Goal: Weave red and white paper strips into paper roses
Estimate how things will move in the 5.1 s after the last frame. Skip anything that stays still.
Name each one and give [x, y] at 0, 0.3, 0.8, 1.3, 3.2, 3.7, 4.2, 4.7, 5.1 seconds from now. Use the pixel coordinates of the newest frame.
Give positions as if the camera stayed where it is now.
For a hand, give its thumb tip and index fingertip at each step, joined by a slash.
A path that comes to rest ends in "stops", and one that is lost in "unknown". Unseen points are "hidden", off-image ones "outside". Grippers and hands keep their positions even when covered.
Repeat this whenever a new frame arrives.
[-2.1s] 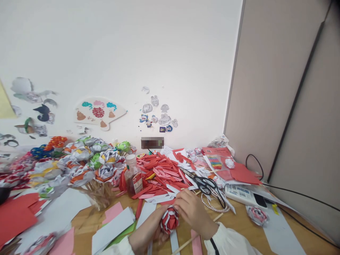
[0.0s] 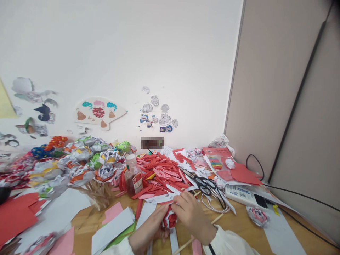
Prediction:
red and white woven paper rose: [169, 217] [169, 217] [171, 215] [170, 219] [168, 220] [166, 219] [167, 217] [169, 200] [170, 200]
left hand: [172, 202]/[173, 216] [172, 202]/[175, 215] [170, 203]/[177, 205] [171, 201]/[173, 219] unknown
right hand: [172, 206]/[172, 209] [172, 206]/[173, 210] [174, 204]/[175, 200] [173, 211]/[171, 214] [173, 207]/[173, 214] [171, 210]/[169, 213] [175, 206]/[169, 206] [178, 207]/[170, 204] [176, 205]/[173, 207]

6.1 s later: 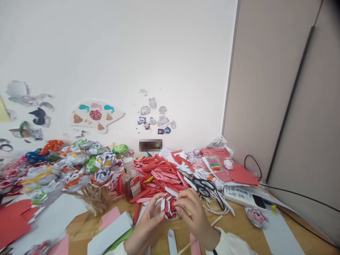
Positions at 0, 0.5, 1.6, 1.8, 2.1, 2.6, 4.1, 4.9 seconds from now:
red and white woven paper rose: [168, 207] [169, 210] [168, 205] [168, 205] [168, 205] [170, 208] [166, 209] [167, 214]
left hand: [164, 209]/[166, 195] [165, 208]/[169, 196] [168, 209]/[167, 196] [168, 209]/[167, 196] [169, 209]/[167, 196] [168, 212]/[169, 199] [161, 204]/[164, 198] [165, 206]/[169, 202]
right hand: [177, 206]/[174, 207] [177, 207]/[173, 209] [177, 207]/[174, 209] [177, 208]/[174, 210] [177, 207]/[174, 210] [174, 212]/[175, 210] [176, 204]/[174, 208] [171, 208]/[172, 213]

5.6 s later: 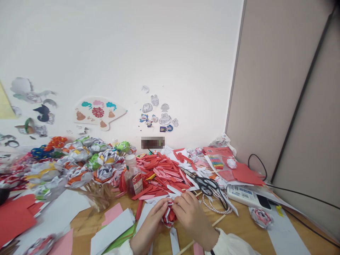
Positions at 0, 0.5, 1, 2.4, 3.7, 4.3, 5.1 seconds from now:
red and white woven paper rose: [169, 214] [169, 214] [169, 214] [168, 213] [168, 205] stops
left hand: [170, 203]/[173, 200] [170, 203]/[174, 200] [169, 203]/[173, 200] [168, 202]/[173, 200] [163, 200]/[167, 192] [164, 200]/[168, 192] [166, 200]/[169, 193]
right hand: [173, 207]/[173, 210] [173, 205]/[173, 209] [172, 206]/[172, 209] [171, 212]/[172, 213] [176, 204]/[175, 208] [178, 203]/[174, 206] [177, 200]/[174, 206]

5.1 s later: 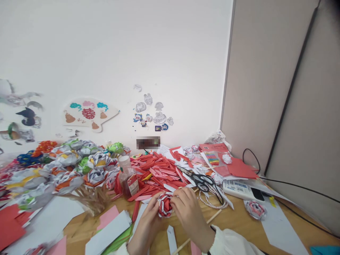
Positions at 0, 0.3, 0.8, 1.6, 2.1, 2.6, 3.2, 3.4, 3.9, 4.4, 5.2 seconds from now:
red and white woven paper rose: [165, 205] [164, 205] [164, 205] [166, 206] [166, 205] [165, 204] [164, 203] [163, 204] [164, 204] [158, 199] [133, 197]
left hand: [161, 200]/[165, 193] [163, 201]/[166, 193] [161, 200]/[163, 192] [161, 202]/[165, 194] [161, 202]/[164, 192] [161, 201]/[163, 192] [160, 201]/[162, 192] [160, 201]/[162, 192] [158, 199]/[161, 190] [150, 196]/[152, 185] [127, 189]/[136, 187]
right hand: [173, 199]/[171, 205] [174, 200]/[170, 203] [173, 200]/[170, 201] [174, 200]/[173, 203] [174, 201]/[171, 201] [174, 200]/[169, 203] [172, 204]/[170, 206] [172, 203]/[169, 207] [171, 206]/[170, 206] [176, 197]/[173, 199] [172, 202]/[170, 203]

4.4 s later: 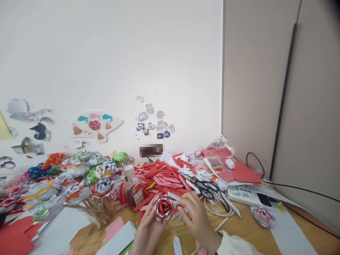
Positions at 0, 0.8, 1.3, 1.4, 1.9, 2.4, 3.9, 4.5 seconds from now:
red and white woven paper rose: [163, 208] [138, 207] [151, 205] [154, 204] [161, 200] [162, 203] [163, 203] [164, 207]
left hand: [155, 205]/[156, 194] [132, 199]/[141, 196] [142, 199]/[151, 198] [146, 200]/[153, 195] [152, 204]/[156, 192] [166, 216]/[155, 194] [168, 212]/[161, 206] [171, 219]/[160, 206]
right hand: [181, 205]/[178, 208] [177, 211]/[175, 212] [156, 222]/[157, 218] [160, 217]/[160, 212] [167, 206]/[168, 197] [169, 208]/[167, 196] [172, 201]/[171, 196] [173, 206]/[169, 199]

